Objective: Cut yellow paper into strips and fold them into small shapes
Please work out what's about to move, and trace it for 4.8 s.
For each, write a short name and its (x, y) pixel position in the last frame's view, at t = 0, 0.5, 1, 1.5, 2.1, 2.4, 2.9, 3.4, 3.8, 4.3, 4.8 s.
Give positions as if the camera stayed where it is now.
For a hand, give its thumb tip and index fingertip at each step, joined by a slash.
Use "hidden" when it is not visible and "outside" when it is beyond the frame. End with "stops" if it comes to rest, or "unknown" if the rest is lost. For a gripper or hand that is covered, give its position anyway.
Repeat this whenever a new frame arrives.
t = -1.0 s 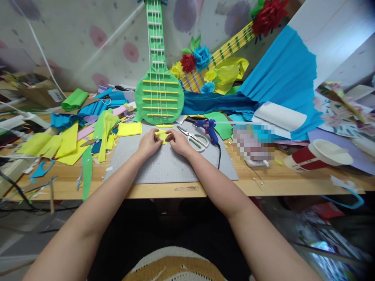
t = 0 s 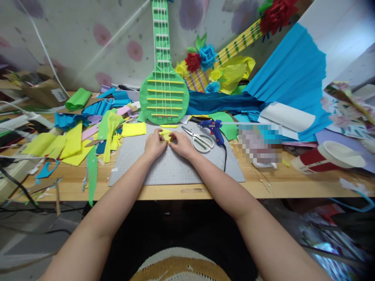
left hand: (166, 141)/(163, 132) (167, 142)/(166, 141) (166, 141)/(166, 141) (155, 140)/(163, 137) (163, 141)/(164, 132) (163, 141)/(164, 132) (154, 139)/(159, 130) (156, 143)/(160, 129) (159, 142)/(162, 131) (161, 142)/(162, 132) (162, 141)/(159, 130)

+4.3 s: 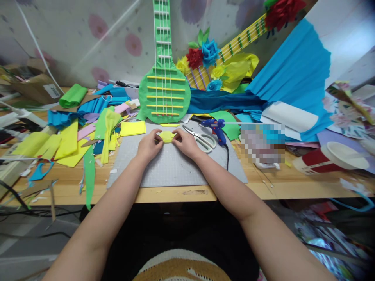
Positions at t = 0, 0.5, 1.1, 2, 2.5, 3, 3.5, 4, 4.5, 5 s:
left hand: (161, 142)/(162, 132) (163, 140)/(159, 129) (163, 140)/(159, 129) (164, 139)/(166, 140) (165, 140)/(165, 140) (161, 142)/(161, 134) (159, 138)/(156, 132) (171, 132)/(175, 131) (165, 136)/(173, 133) (167, 140)/(172, 136)
right hand: (174, 141)/(171, 135) (173, 139)/(172, 132) (173, 138)/(172, 133) (173, 138)/(171, 136) (172, 139)/(172, 135) (176, 139)/(174, 130) (181, 138)/(175, 131) (186, 137)/(183, 127) stops

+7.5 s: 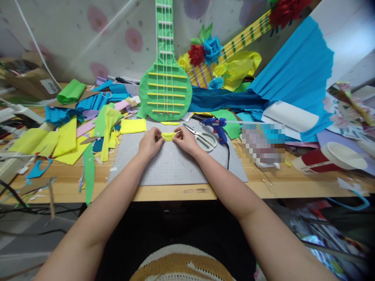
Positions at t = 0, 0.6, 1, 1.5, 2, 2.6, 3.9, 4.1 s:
left hand: (163, 139)/(161, 135) (164, 138)/(162, 131) (164, 138)/(166, 138) (165, 138)/(166, 138) (160, 139)/(166, 137) (165, 135)/(162, 131) (169, 138)/(166, 136) (168, 140)/(167, 139)

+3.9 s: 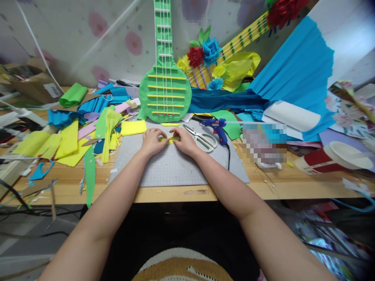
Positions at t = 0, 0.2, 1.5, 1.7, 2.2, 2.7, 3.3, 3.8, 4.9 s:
left hand: (169, 139)/(166, 138) (168, 141)/(167, 141) (168, 140)/(165, 140) (167, 140)/(164, 139) (165, 140)/(166, 137) (160, 141)/(164, 142) (165, 143)/(164, 142) (168, 139)/(163, 136) (166, 137)/(163, 138)
right hand: (176, 141)/(169, 134) (176, 140)/(170, 133) (173, 139)/(167, 134) (173, 140)/(167, 134) (175, 140)/(169, 134) (172, 145)/(170, 143) (170, 144)/(167, 139) (171, 143)/(169, 135) (172, 142)/(171, 136)

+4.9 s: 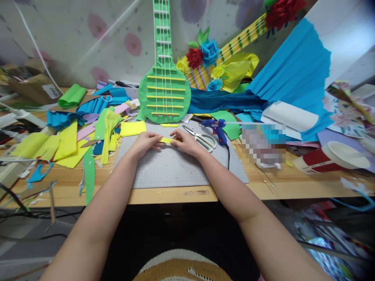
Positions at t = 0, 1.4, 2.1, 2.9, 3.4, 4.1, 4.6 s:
small folded yellow paper piece: (167, 140) (169, 132) (171, 132) stops
left hand: (165, 137)/(163, 138) (171, 134)/(159, 131) (173, 135)/(162, 133) (171, 135)/(161, 133) (174, 133)/(171, 135) (171, 135)/(168, 139) (170, 134)/(163, 141)
right hand: (172, 143)/(170, 137) (170, 128)/(175, 139) (171, 129)/(176, 135) (182, 119)/(181, 127) (171, 130)/(175, 136) (175, 127)/(181, 134) (175, 127)/(182, 135)

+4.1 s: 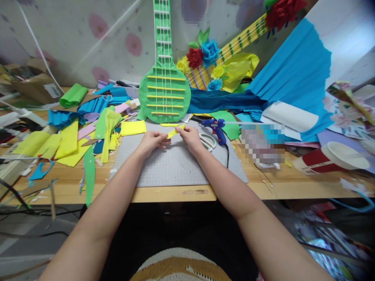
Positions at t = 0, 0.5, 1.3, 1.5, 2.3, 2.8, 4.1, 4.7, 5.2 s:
small folded yellow paper piece: (172, 133) (172, 134) (173, 130) (173, 129) (175, 131) (174, 128) (170, 126) stops
left hand: (171, 134)/(168, 138) (169, 133)/(163, 140) (173, 138)/(165, 133) (173, 137)/(165, 133) (169, 140)/(166, 139) (174, 130)/(171, 125) (137, 129)/(139, 123) (135, 132)/(136, 128) (135, 130)/(135, 127)
right hand: (175, 126)/(181, 134) (174, 126)/(181, 135) (170, 133)/(173, 133) (168, 134)/(173, 138) (182, 124)/(184, 128) (184, 122)/(185, 126) (183, 128)/(184, 131) (181, 130)/(181, 132) (180, 131)/(180, 133)

